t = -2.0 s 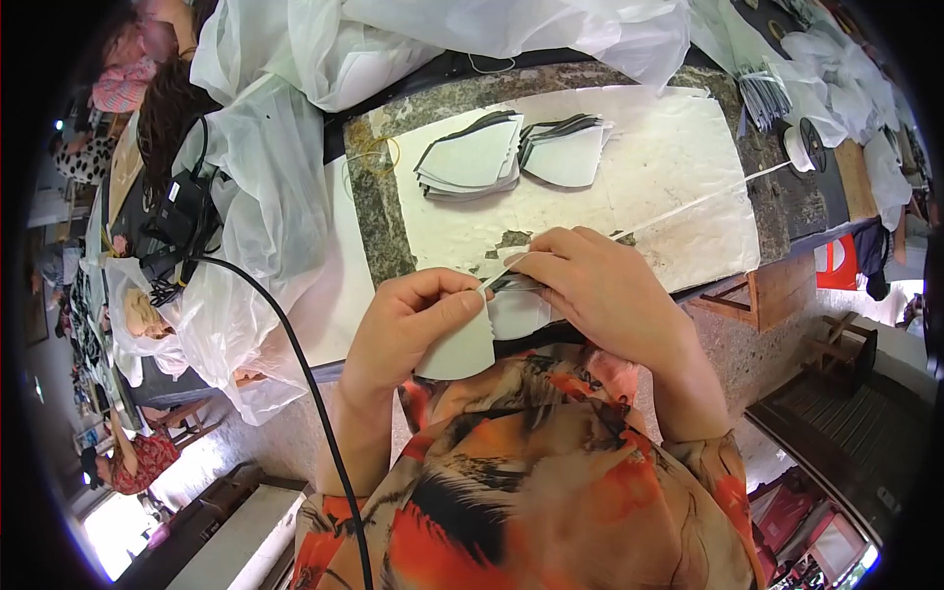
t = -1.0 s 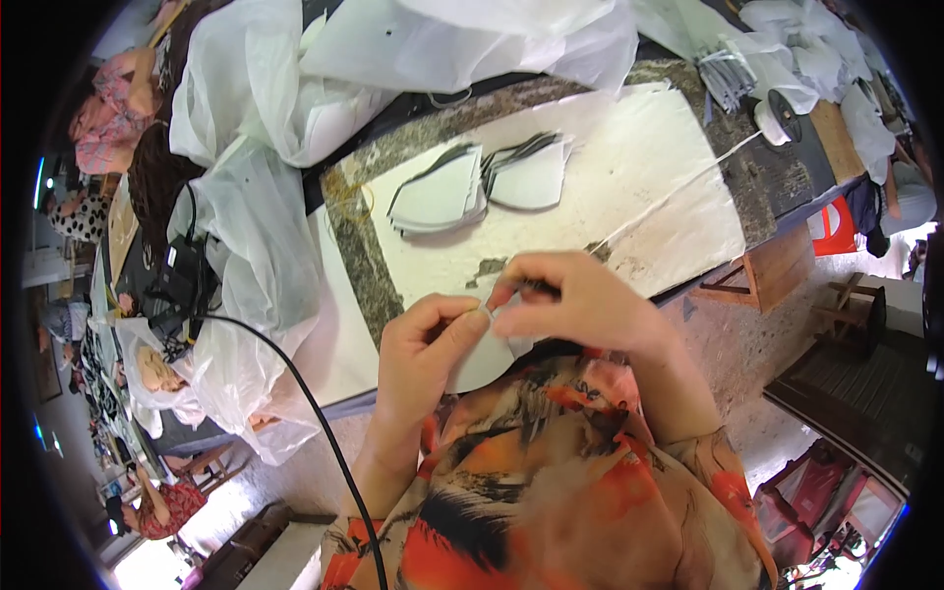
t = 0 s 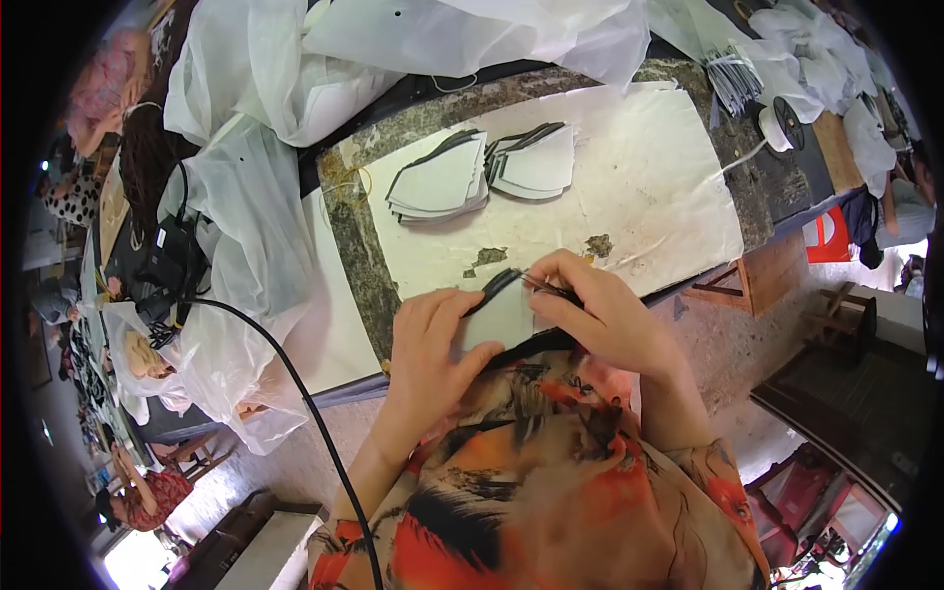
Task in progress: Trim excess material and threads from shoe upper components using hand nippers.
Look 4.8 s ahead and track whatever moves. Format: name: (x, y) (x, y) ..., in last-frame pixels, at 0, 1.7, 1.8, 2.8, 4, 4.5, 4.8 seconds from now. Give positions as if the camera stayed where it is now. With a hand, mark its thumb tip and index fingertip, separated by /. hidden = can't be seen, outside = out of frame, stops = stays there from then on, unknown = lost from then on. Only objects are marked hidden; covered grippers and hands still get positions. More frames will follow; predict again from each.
black thread nippers: (555, 291) (508, 298) (509, 297) (511, 295) (516, 267) (526, 240) (539, 241)
gray shoe upper piece with black edge: (497, 319) (487, 328) (488, 328) (491, 325) (507, 317) (513, 307) (516, 304)
thin white tape strip: (656, 221) (640, 256) (640, 256) (651, 260) (660, 239) (670, 225) (680, 223)
left hand: (492, 348)/(478, 295) (475, 364)/(485, 343) (475, 364)/(485, 344) (481, 353)/(483, 340) (482, 347)/(491, 307) (503, 329)/(500, 299) (502, 327)/(505, 294)
right hand: (537, 298)/(535, 281) (495, 309)/(505, 304) (495, 308)/(505, 303) (497, 301)/(505, 295) (518, 273)/(525, 261) (514, 252)/(526, 242) (521, 253)/(539, 244)

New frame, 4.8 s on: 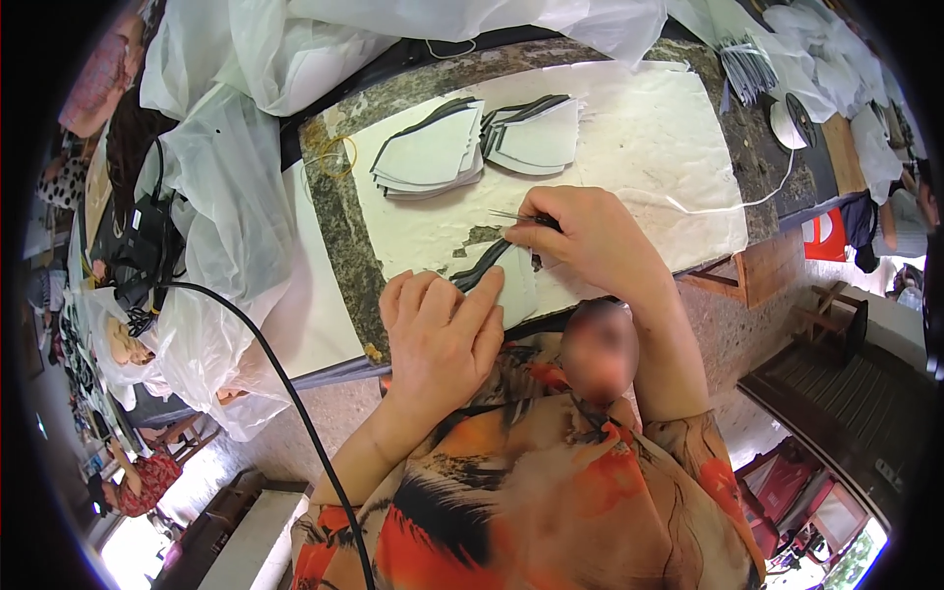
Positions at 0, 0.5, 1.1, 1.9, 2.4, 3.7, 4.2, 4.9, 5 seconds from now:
black thread nippers: (534, 220) (530, 221) (556, 237) (548, 270) (549, 271) hidden (520, 266) hidden hidden
gray shoe upper piece with black edge: (507, 286) (508, 287) (502, 291) (513, 298) (495, 299) (459, 348) (463, 342) (479, 321) (479, 322)
thin white tape strip: (686, 209) (682, 209) (674, 213) (696, 227) (689, 222) (667, 220) (668, 211) stops
left hand: (492, 310)/(497, 276) (491, 308)/(500, 266) (491, 316)/(472, 273) (501, 315)/(497, 298) (496, 310)/(485, 294) (471, 314)/(484, 304) (469, 294)/(486, 277) (480, 293)/(485, 272) (481, 294)/(486, 273)
right hand: (515, 232)/(533, 223) (523, 233)/(539, 234) (533, 251)/(544, 232) (527, 284)/(518, 255) (523, 292)/(514, 280) (533, 289)/(527, 273) (527, 271)/(523, 276) (520, 279)/(525, 302) (519, 279)/(524, 304)

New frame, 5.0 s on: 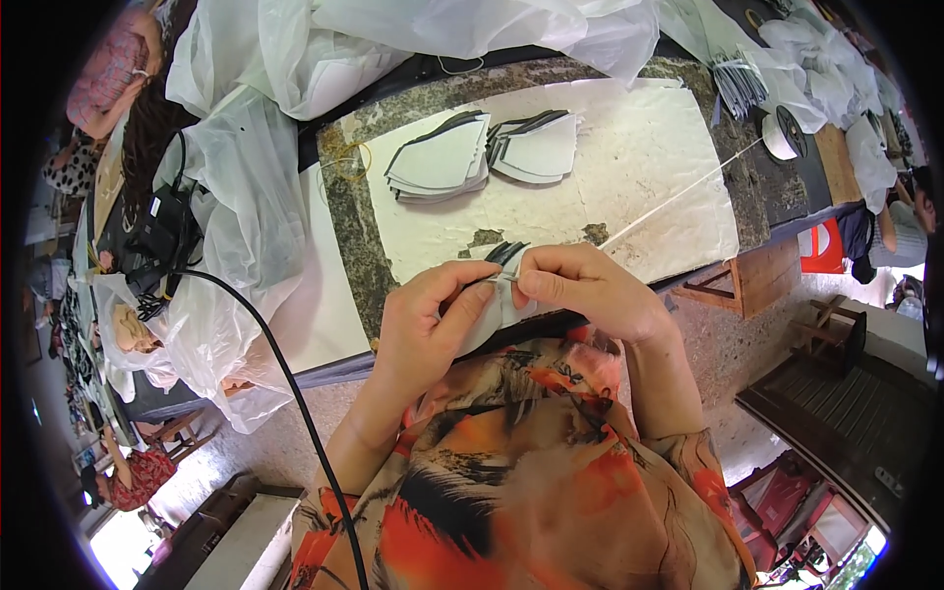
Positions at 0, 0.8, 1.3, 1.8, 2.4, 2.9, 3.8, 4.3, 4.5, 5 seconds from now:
black thread nippers: hidden (548, 245) (542, 253) (540, 242) (537, 229) (595, 200) (548, 290) (543, 317) (541, 329) (534, 299)
gray shoe upper piece with black edge: (481, 317) (483, 329) (488, 331) (482, 312) (485, 317) (517, 269) (494, 295) (505, 287) stops
thin white tape strip: (652, 212) (646, 188) (654, 204) (655, 192) (657, 191) (673, 173) (651, 220) (630, 250) stops
left hand: (483, 292)/(489, 273) (496, 295)/(497, 278) (505, 300)/(492, 242) (488, 274)/(487, 250) (496, 282)/(494, 255) (480, 263)/(465, 214) (480, 317)/(472, 267) (485, 313)/(493, 299) (464, 310)/(462, 303) (480, 332)/(480, 313)
right hand: (519, 277)/(523, 302) (515, 261)/(518, 259) (512, 276)/(514, 284) (538, 242)/(519, 267) (544, 225)/(528, 276) (557, 209)/(564, 221) (528, 300)/(520, 279) (507, 372)/(483, 353) (504, 352)/(493, 318) (516, 323)/(507, 316)

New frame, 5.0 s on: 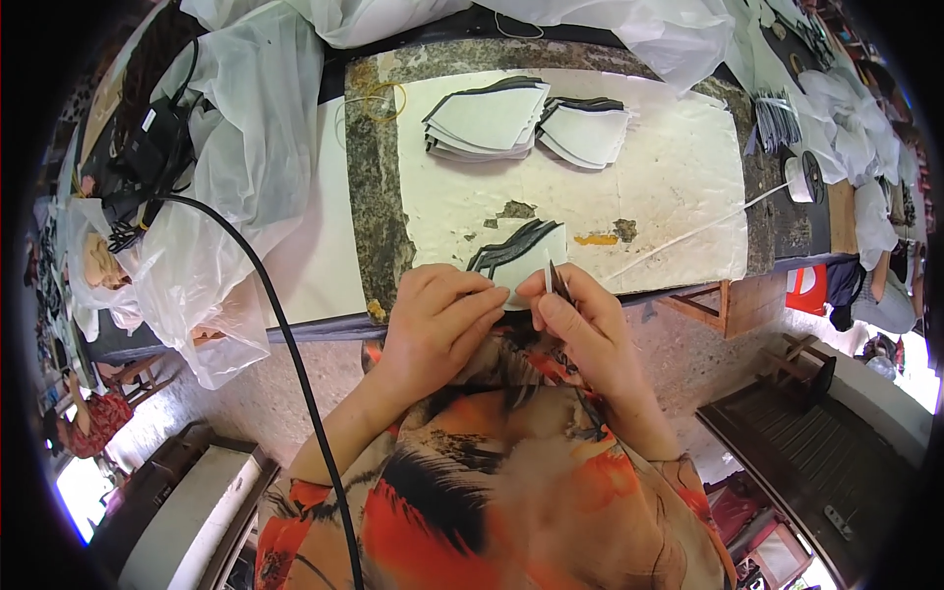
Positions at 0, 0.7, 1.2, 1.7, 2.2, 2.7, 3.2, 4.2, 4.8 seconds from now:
black thread nippers: (558, 285) (516, 310) (569, 293) (575, 266) (565, 246) (561, 245) (573, 230) (576, 203) (576, 210)
thin white tape strip: (656, 251) (657, 257) (672, 248) (692, 244) (692, 237) (691, 238) (701, 242) (709, 240) (708, 238)
left hand: (491, 310)/(497, 289) (488, 294)/(491, 300) (493, 334)/(492, 315) (486, 311)/(505, 293) (485, 313)/(504, 295) (493, 315)/(501, 296) (498, 302)/(511, 279) (508, 304)/(531, 251) (509, 303)/(538, 246)
right hand: (536, 307)/(526, 297) (520, 325)/(506, 294) (529, 302)/(530, 308) (535, 276)/(542, 276) (541, 258)/(548, 252) (539, 258)/(547, 254) (552, 245)/(560, 238) (561, 220)/(568, 217) (564, 221)/(573, 217)

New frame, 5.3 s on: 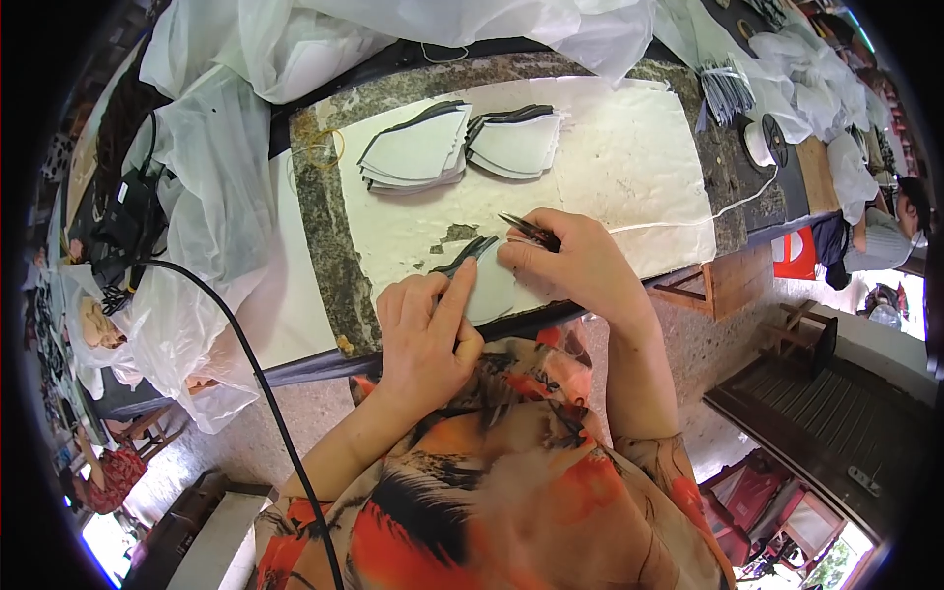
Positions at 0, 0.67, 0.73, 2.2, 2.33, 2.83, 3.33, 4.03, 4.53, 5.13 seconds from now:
black thread nippers: (533, 233) (550, 241) (549, 241) (561, 250) (555, 249) (530, 244) (504, 240) (541, 242) (581, 193) (597, 125)
gray shoe upper piece with black edge: (485, 289) (480, 297) (479, 298) (450, 319) (442, 319) (449, 306) (477, 304) (485, 308) (504, 271) (517, 142)
gray shoe upper piece with black edge: hidden hidden hidden hidden hidden hidden hidden hidden (468, 326) (480, 297)
thin white tape strip: (664, 224) (624, 214) (623, 222) (652, 222) (641, 208) (653, 206) (664, 218) (657, 204) (693, 170) (656, 203)
left hand: (454, 323)/(469, 267) (464, 322)/(461, 261) (467, 323)/(464, 267) (474, 276)/(470, 274) (467, 277)/(466, 279) (458, 274)/(457, 273) (480, 264)/(477, 264) (498, 276)/(491, 229) (462, 278)/(464, 199) (460, 312)/(466, 286)
right hand: (514, 246)/(527, 247) (515, 256)/(515, 246) (514, 254)/(515, 244) (520, 264)/(509, 239) (535, 285)/(512, 261) (516, 267)/(506, 247) (524, 229)/(509, 261) (505, 263)/(510, 264) (546, 201)/(545, 207) (563, 123)/(573, 124)

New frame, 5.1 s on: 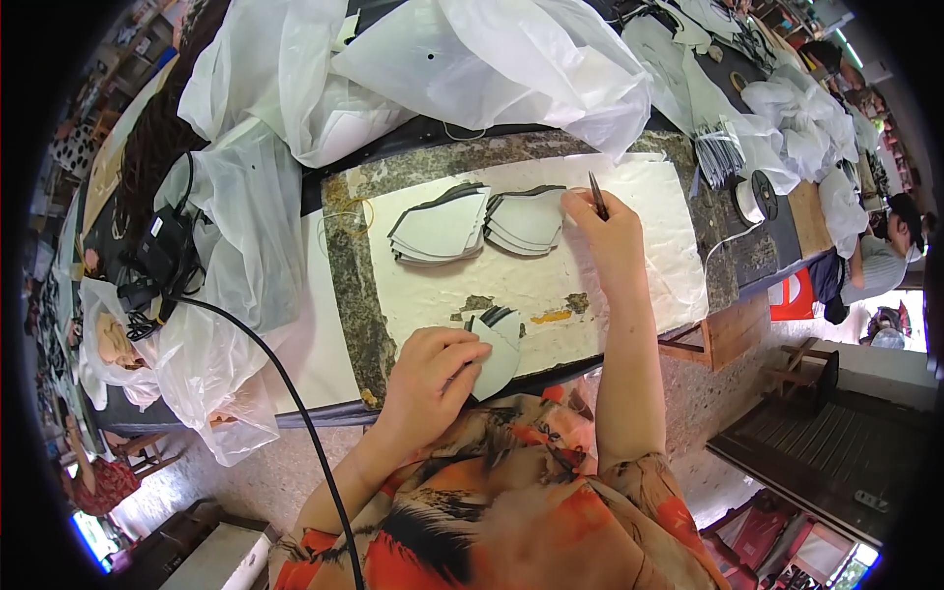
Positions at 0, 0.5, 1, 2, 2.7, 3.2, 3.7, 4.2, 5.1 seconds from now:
black thread nippers: (599, 199) (560, 230) (543, 305) (527, 374) (499, 339) (501, 337) (516, 316) (514, 311) (522, 279)
thin white tape strip: (696, 265) (696, 265) (696, 265) (632, 309) (619, 273) (619, 274) (638, 268) (638, 267) (652, 251)
left hand: (475, 371)/(482, 348) (486, 383)/(471, 326) (482, 373)/(481, 323) (481, 390)/(478, 380) (462, 390)/(474, 374) (462, 388)/(471, 373) (468, 382)/(475, 363) (484, 377)/(484, 344) (497, 357)/(497, 329)
right hand: (568, 199)/(577, 197) (538, 236)/(535, 207) (519, 319)/(519, 313) (505, 381)/(508, 370) (489, 352)/(496, 346) (488, 342)/(496, 339) (504, 327)/(513, 318) (506, 320)/(517, 313) (513, 291)/(526, 289)

